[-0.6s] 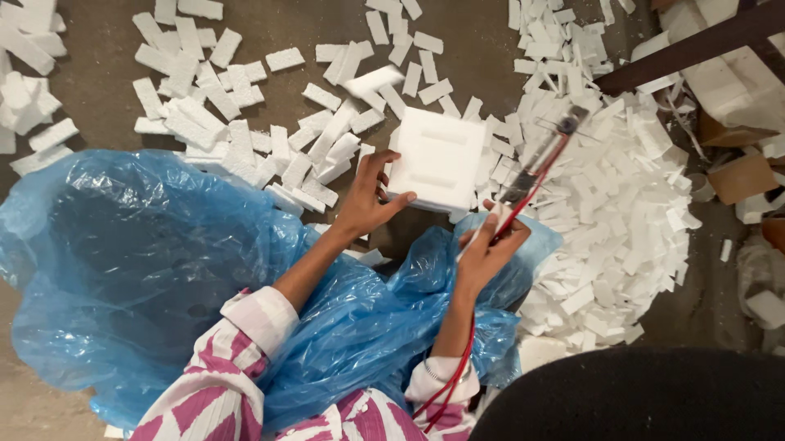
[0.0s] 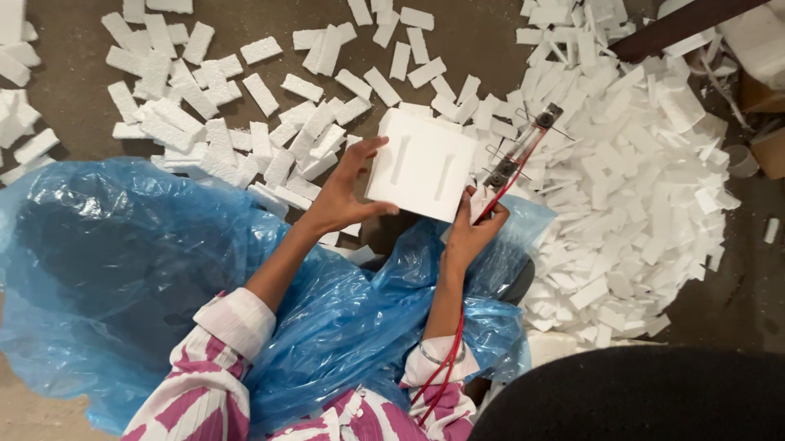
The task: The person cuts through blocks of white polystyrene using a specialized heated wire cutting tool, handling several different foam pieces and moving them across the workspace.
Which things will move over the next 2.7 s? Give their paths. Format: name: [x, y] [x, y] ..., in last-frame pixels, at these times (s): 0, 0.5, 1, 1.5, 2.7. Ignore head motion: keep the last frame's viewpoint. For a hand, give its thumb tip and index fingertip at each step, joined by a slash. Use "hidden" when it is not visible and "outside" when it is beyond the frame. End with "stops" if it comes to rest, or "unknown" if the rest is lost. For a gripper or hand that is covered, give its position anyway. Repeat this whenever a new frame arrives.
white polystyrene block: [421, 164] [421, 158] [417, 155] [408, 151] [421, 149]
hot wire cutter with red cable: [513, 165] [500, 172] [464, 179] [446, 177] [499, 158]
left hand: [391, 206]/[380, 146] [407, 206]/[393, 144] [407, 204]/[393, 142] [400, 201]/[391, 140] [407, 199]/[377, 132]
right hand: [467, 196]/[484, 199] [472, 223]/[486, 222] [447, 231]/[457, 229] [432, 227]/[443, 224] [452, 216]/[464, 219]

